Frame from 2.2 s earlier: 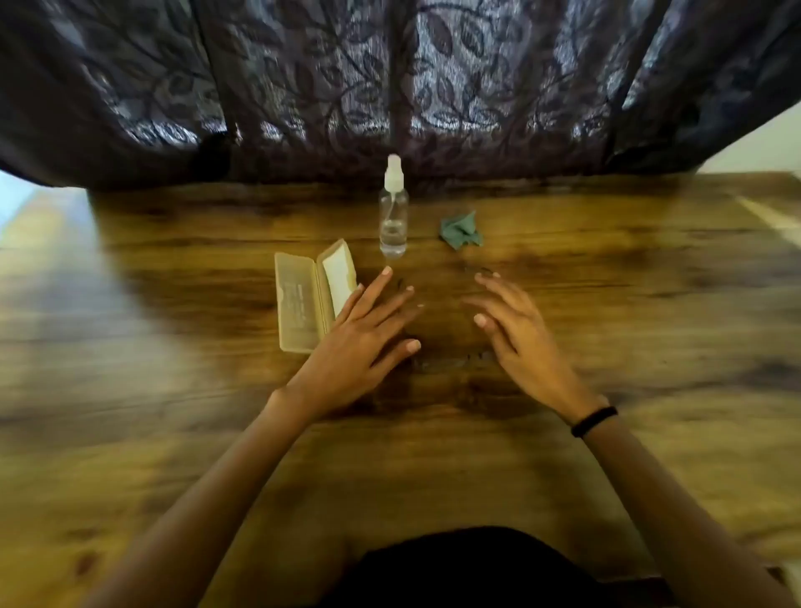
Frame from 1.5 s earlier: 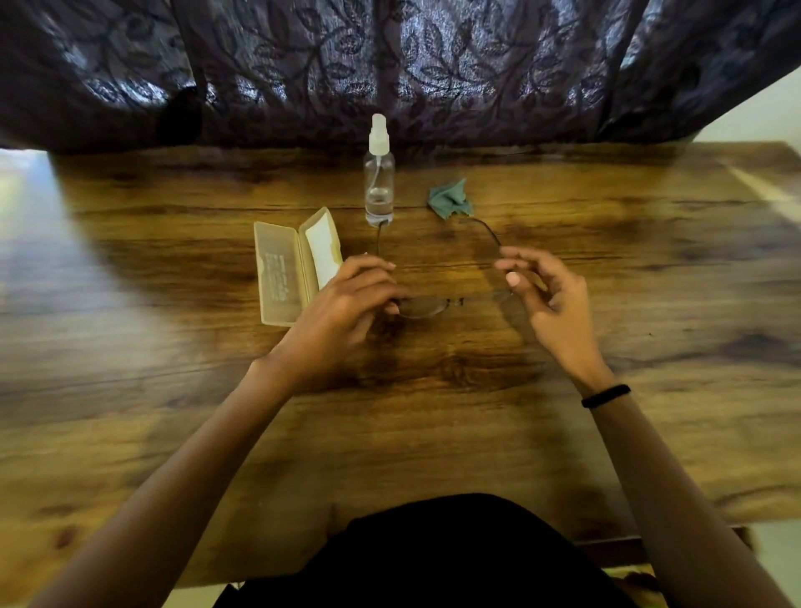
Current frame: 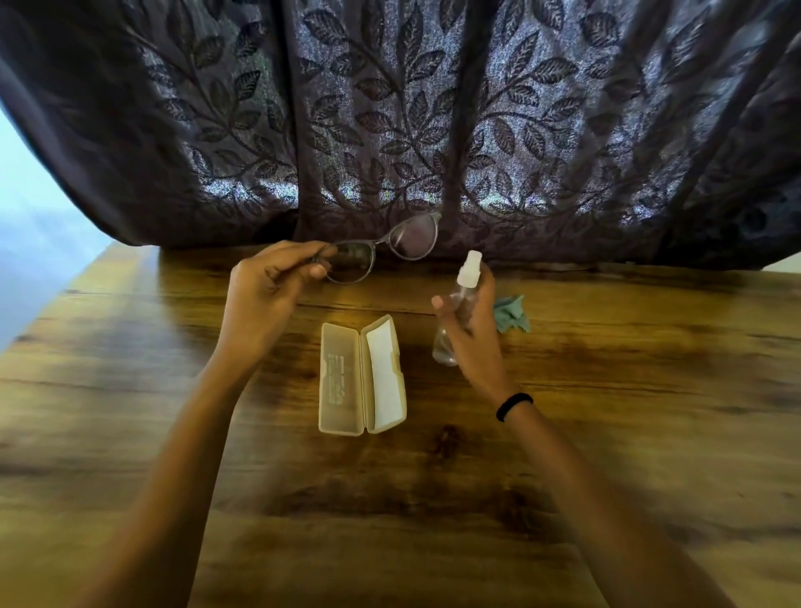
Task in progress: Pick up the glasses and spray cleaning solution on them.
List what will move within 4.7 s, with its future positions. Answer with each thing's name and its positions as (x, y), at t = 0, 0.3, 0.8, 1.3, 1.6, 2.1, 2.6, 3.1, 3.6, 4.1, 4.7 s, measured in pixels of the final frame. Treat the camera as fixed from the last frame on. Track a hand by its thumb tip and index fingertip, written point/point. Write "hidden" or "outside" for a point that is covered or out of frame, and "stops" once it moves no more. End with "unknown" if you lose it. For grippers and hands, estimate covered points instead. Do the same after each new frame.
clear-framed glasses: (379, 243) (419, 262) (461, 283) (463, 282) (460, 280) (459, 281) (455, 280) (453, 277) (447, 251) (463, 256) (453, 265)
clear spray bottle with white nozzle: (457, 313) (502, 345) (512, 372) (506, 371) (545, 356) (568, 349) (562, 354) (566, 363) stops
left hand: (319, 267)/(325, 231) (360, 280)/(369, 250) (394, 293)/(403, 270) (396, 294)/(403, 269) (397, 293)/(402, 267) (396, 292)/(400, 267) (395, 293)/(398, 261) (392, 295)/(395, 257) (389, 285)/(401, 264) (412, 251)/(416, 224) (408, 273)/(407, 262)
right hand: (435, 296)/(472, 257) (469, 319)/(526, 246) (465, 344)/(484, 281) (461, 339)/(478, 282) (503, 325)/(537, 262) (524, 318)/(600, 257) (527, 342)/(573, 293) (606, 315)/(606, 294) (522, 267)/(527, 250) (516, 247)/(511, 248) (495, 248)/(497, 243)

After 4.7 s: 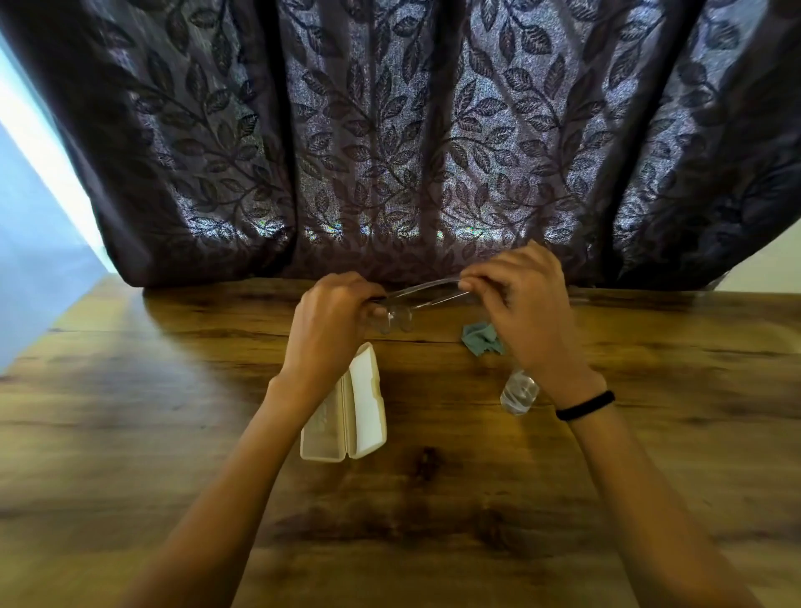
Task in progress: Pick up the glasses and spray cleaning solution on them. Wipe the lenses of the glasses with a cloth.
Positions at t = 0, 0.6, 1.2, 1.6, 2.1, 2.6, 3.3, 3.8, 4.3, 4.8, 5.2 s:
clear-framed glasses: (423, 292) (403, 284) (410, 291) (415, 297) (418, 296) (418, 297) (429, 305) (436, 311) (421, 310) (399, 314) (366, 311)
clear spray bottle with white nozzle: (523, 385) (523, 385) (462, 358) (452, 356) (501, 341) (545, 363) (531, 376) stops
left hand: (383, 301)/(382, 291) (359, 304)/(358, 287) (362, 314)/(360, 300) (361, 320)/(364, 305) (361, 318)/(364, 302) (360, 317)/(362, 303) (370, 317)/(373, 297) (372, 308)/(372, 281) (413, 331)/(413, 309) (397, 321)/(400, 314) (365, 315)/(370, 310)
right hand: (460, 276)/(462, 271) (515, 350)/(577, 302) (426, 342)/(440, 280) (415, 332)/(422, 279) (466, 314)/(486, 260) (516, 352)/(553, 326) (537, 288)/(548, 256) (502, 297)/(498, 286) (491, 301)/(485, 285) (478, 308)/(479, 288) (474, 309)/(468, 306)

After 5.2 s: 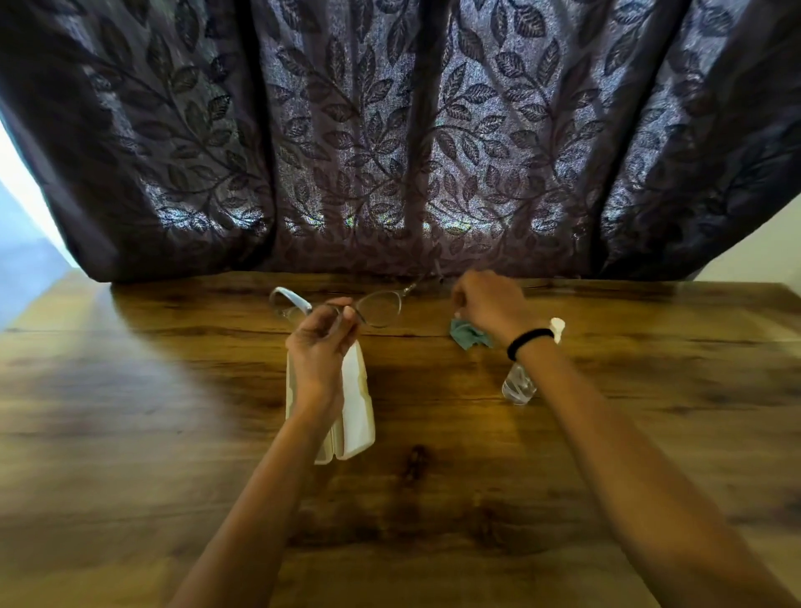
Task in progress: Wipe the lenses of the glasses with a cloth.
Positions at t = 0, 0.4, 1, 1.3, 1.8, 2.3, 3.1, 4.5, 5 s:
clear-framed glasses: (352, 307) (334, 309) (356, 305) (373, 307) stops
green cleaning cloth: (468, 332) (457, 326) (436, 361) (437, 346) (407, 319) (409, 319) (416, 318) (428, 315) (419, 340)
left hand: (351, 312)/(356, 307) (335, 313)/(340, 307) (357, 310)/(361, 305) (372, 311)/(373, 303) (380, 314)/(381, 304) (379, 315)/(382, 311) (377, 312)/(376, 305) (385, 314)/(389, 309) (375, 309)/(381, 307)
right hand: (463, 304)/(456, 300) (455, 313)/(462, 307) (452, 322)/(445, 327) (433, 318)/(428, 302) (415, 332)/(394, 310) (414, 333)/(390, 307) (419, 341)/(405, 311) (432, 345)/(419, 313) (439, 362)/(413, 325)

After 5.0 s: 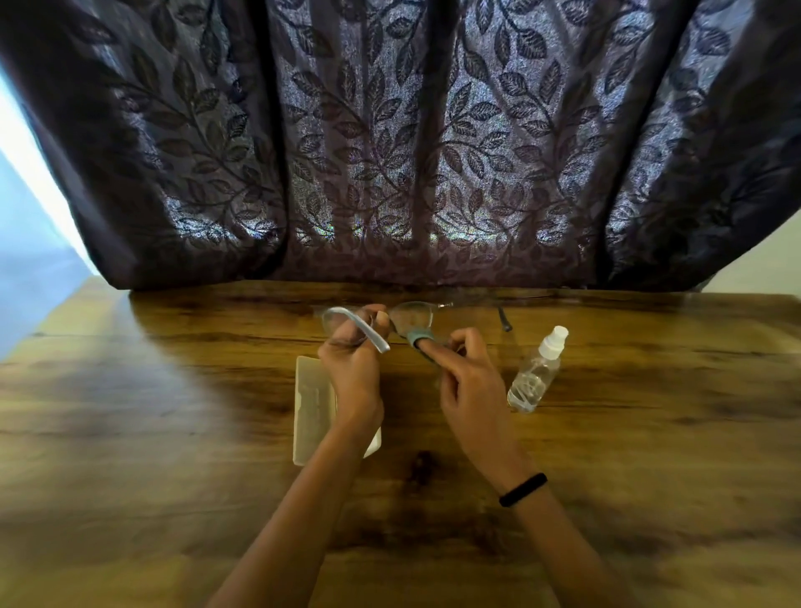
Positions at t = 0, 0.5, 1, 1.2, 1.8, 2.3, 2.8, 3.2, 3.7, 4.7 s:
clear-framed glasses: (383, 317) (400, 314) (401, 320) (397, 318) (405, 313) (429, 306) (425, 306) (420, 304) (402, 289) (420, 331)
green cleaning cloth: (422, 340) (380, 318) (363, 325) (371, 338) (397, 318) (414, 327) (395, 305) (410, 312) (466, 335) (455, 299)
left hand: (382, 315)/(387, 313) (394, 329)/(406, 321) (375, 333)/(382, 335) (384, 332)/(401, 316) (400, 332)/(405, 315) (424, 322)/(431, 316) (421, 316)/(427, 321) (416, 324)/(422, 304) (403, 289)/(401, 281) (426, 336)/(414, 334)
right hand: (443, 368)/(419, 331) (391, 333)/(376, 305) (371, 342)/(345, 323) (385, 352)/(357, 337) (416, 331)/(391, 323) (429, 346)/(404, 322) (412, 337)/(382, 303) (436, 338)/(403, 302) (471, 329)/(466, 303) (483, 337)/(450, 302)

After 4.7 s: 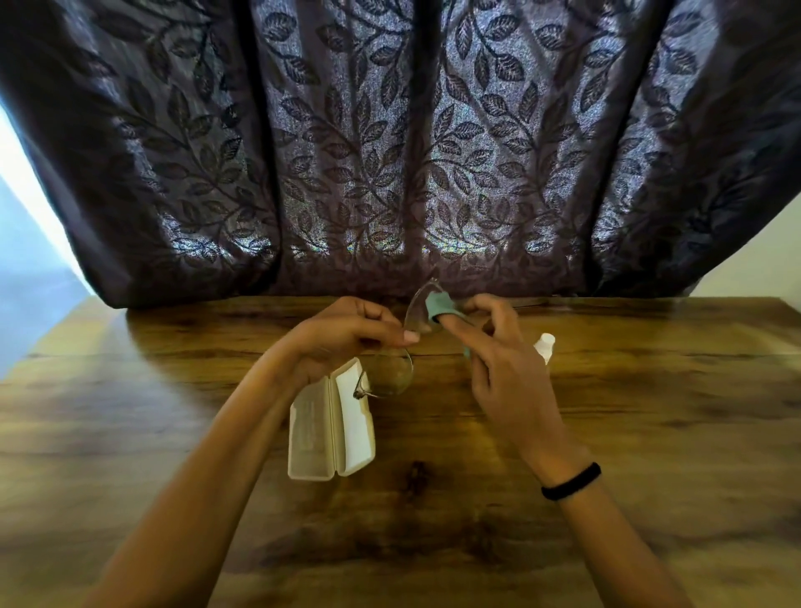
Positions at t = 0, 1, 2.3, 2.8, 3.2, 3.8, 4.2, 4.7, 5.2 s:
clear-framed glasses: (409, 341) (416, 345) (423, 317) (414, 316) (417, 317) (419, 316) (409, 313) (410, 312) (392, 297)
green cleaning cloth: (443, 310) (450, 298) (439, 340) (425, 356) (411, 350) (434, 332) (410, 366) (414, 340) (428, 375)
left hand: (416, 346)/(403, 344) (415, 351)/(402, 348) (431, 316)/(424, 326) (420, 316)/(411, 322) (421, 314)/(418, 318) (421, 314)/(424, 314) (412, 306)/(410, 312) (415, 305)/(413, 310) (397, 285)/(395, 296)
right hand: (472, 346)/(438, 312) (479, 324)/(444, 293) (461, 353)/(425, 327) (465, 378)/(419, 354) (451, 374)/(401, 350) (466, 352)/(428, 325) (443, 390)/(399, 362) (446, 364)/(405, 333) (433, 391)/(428, 369)

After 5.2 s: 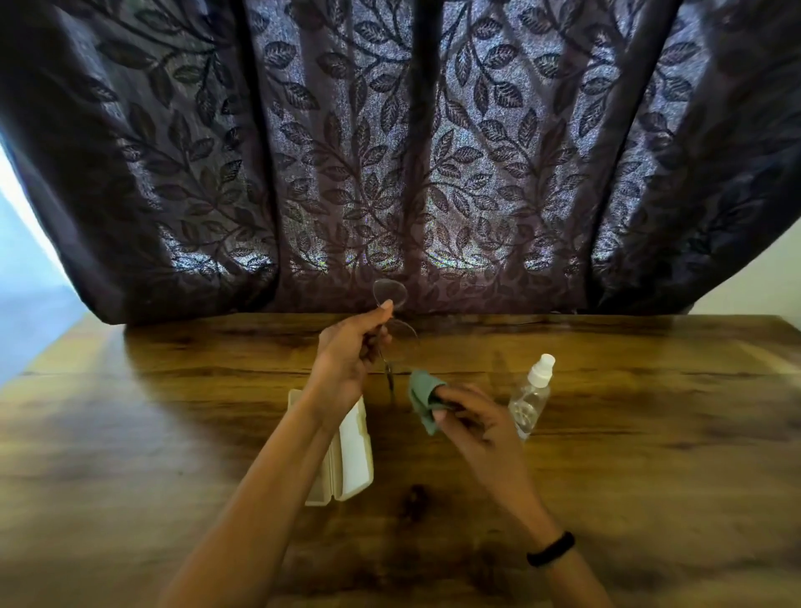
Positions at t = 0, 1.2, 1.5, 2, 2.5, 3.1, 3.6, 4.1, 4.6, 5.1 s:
clear-framed glasses: (390, 317) (382, 305) (378, 305) (388, 317) (371, 302) (377, 337) (388, 350) (382, 332) (397, 347) (409, 354)
green cleaning cloth: (427, 397) (426, 411) (434, 405) (418, 382) (427, 417) (464, 323) (423, 330) (442, 390) (442, 360) (446, 330)
left hand: (395, 305)/(394, 316) (382, 294)/(382, 298) (377, 298)/(379, 300) (392, 308)/(392, 317) (373, 293)/(370, 297) (380, 330)/(376, 342) (396, 343)/(389, 354) (381, 327)/(381, 339) (399, 340)/(397, 350) (412, 348)/(412, 355)
right hand: (432, 413)/(427, 391) (396, 413)/(419, 379) (415, 411)/(427, 381) (382, 381)/(424, 346) (398, 419)/(424, 391) (448, 318)/(484, 307) (419, 332)/(429, 316) (431, 387)/(443, 380) (433, 355)/(450, 343) (435, 332)/(449, 315)

